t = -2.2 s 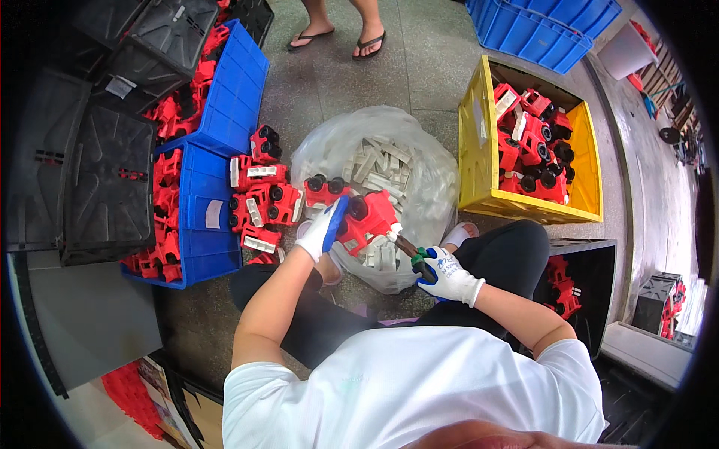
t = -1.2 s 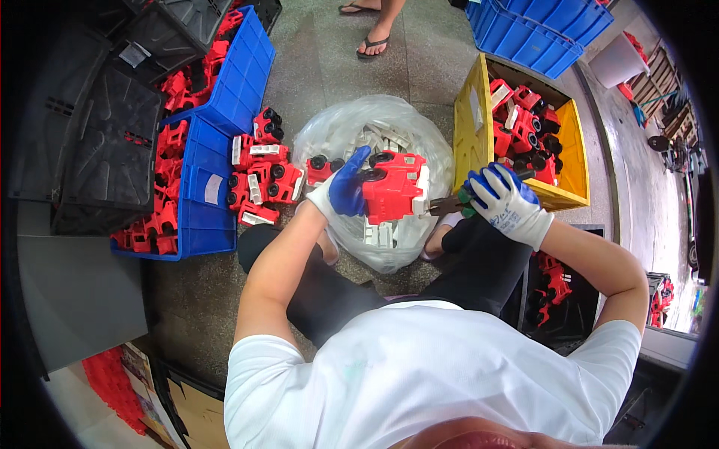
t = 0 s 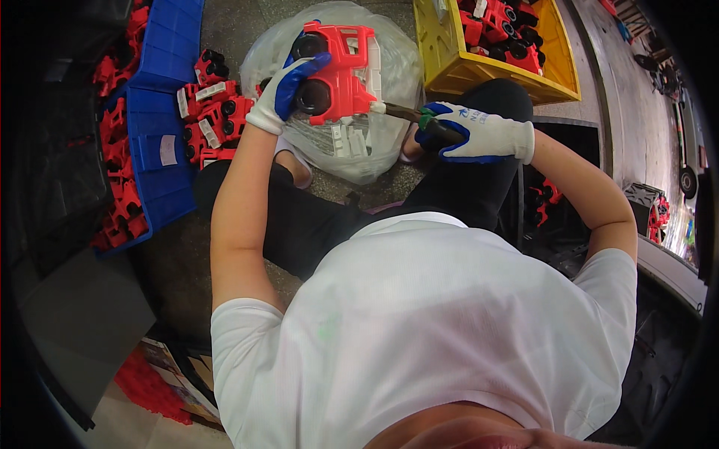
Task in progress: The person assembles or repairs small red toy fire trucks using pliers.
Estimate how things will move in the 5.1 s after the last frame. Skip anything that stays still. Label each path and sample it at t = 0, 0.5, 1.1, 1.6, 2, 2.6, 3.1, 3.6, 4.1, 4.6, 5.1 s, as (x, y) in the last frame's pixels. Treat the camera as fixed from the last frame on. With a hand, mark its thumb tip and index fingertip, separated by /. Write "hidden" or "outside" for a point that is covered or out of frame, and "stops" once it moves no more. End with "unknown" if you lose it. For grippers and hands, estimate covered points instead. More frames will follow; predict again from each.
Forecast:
green-handled pliers: (425, 118) (425, 125) (428, 121) (434, 116) (431, 113) (417, 130) (452, 93) (483, 95) (487, 93) (477, 99) (535, 40)
red toy fire truck: (336, 73) (348, 76) (347, 70) (350, 64) (345, 61) (344, 65) (431, 6) (479, 20) (488, 20) (472, 21) (569, 17)
left hand: (320, 57)/(325, 45) (341, 63)/(332, 28) (334, 61)/(338, 32) (326, 60)/(339, 43) (332, 54)/(339, 35) (335, 57)/(335, 14) outside unknown
right hand: (445, 153)/(427, 123) (443, 155)/(429, 134) (447, 155)/(433, 139) (454, 149)/(429, 124) (450, 146)/(429, 118) (427, 158)/(416, 139) (444, 115)/(441, 111) (474, 109)/(462, 108) (482, 103)/(468, 106) (465, 107)/(454, 112) (537, 26)/(522, 24)

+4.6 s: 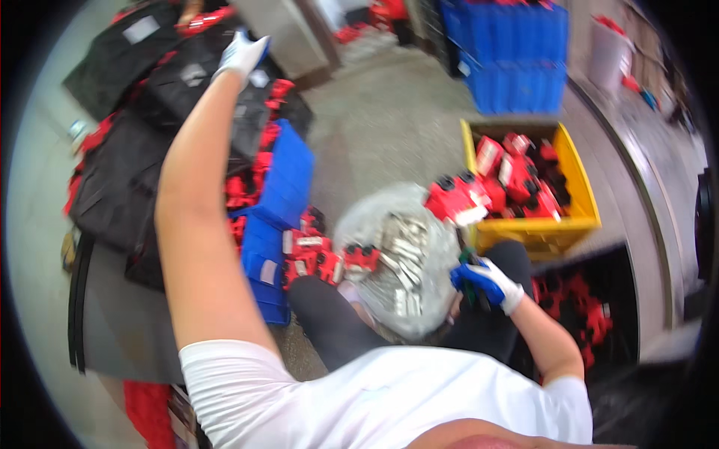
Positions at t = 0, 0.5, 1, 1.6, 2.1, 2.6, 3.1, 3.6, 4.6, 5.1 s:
green-handled pliers: (467, 260) (525, 186) (429, 216) (431, 224) (435, 224) (414, 235) (408, 228) (393, 238) (442, 287) (448, 278)
red toy fire truck: (456, 199) (545, 145) hidden hidden hidden hidden hidden hidden hidden hidden
red toy fire truck: (359, 259) (359, 259) (359, 259) (363, 262) (378, 243) (384, 243) (382, 253) (371, 266) (382, 284) (382, 278)
left hand: (250, 45)/(235, 38) (415, 288)/(420, 282) (355, 272)/(345, 273) (367, 272)/(376, 273) (363, 249)/(365, 252) (378, 248)/(374, 246) (383, 269)/(352, 242) (353, 260)/(354, 248) (379, 280)/(383, 263) (343, 248)/(370, 247)
right hand: (456, 269)/(452, 274) (521, 173)/(513, 176) (435, 221)/(426, 226) (432, 231)/(431, 238) (428, 239)/(427, 244) (413, 251)/(415, 250) (398, 240)/(389, 239) (390, 257)/(383, 264) (447, 313)/(445, 292) (456, 303)/(454, 287)

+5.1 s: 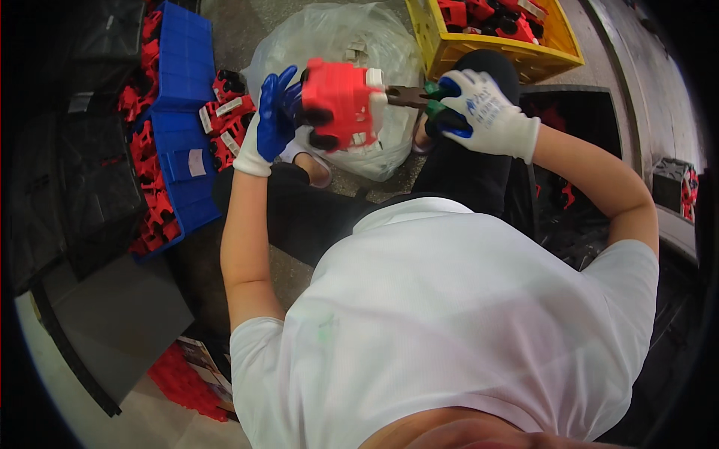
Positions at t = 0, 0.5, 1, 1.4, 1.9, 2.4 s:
green-handled pliers: (431, 98) (438, 111) (425, 117) (427, 119) (416, 118) hidden
red toy fire truck: (342, 106) (314, 99) (324, 75) (349, 67) (348, 58) (504, 8)
left hand: (275, 79)/(312, 73) (291, 101)/(302, 81) (307, 89)/(285, 54) (330, 83)/(304, 39) (317, 67)/(308, 41) (221, 157)/(226, 161)
right hand: (449, 129)/(441, 109) (463, 125)/(452, 107) (444, 146)/(432, 130) (446, 149)/(433, 134) (436, 136)/(437, 120) (543, 51)/(540, 52)

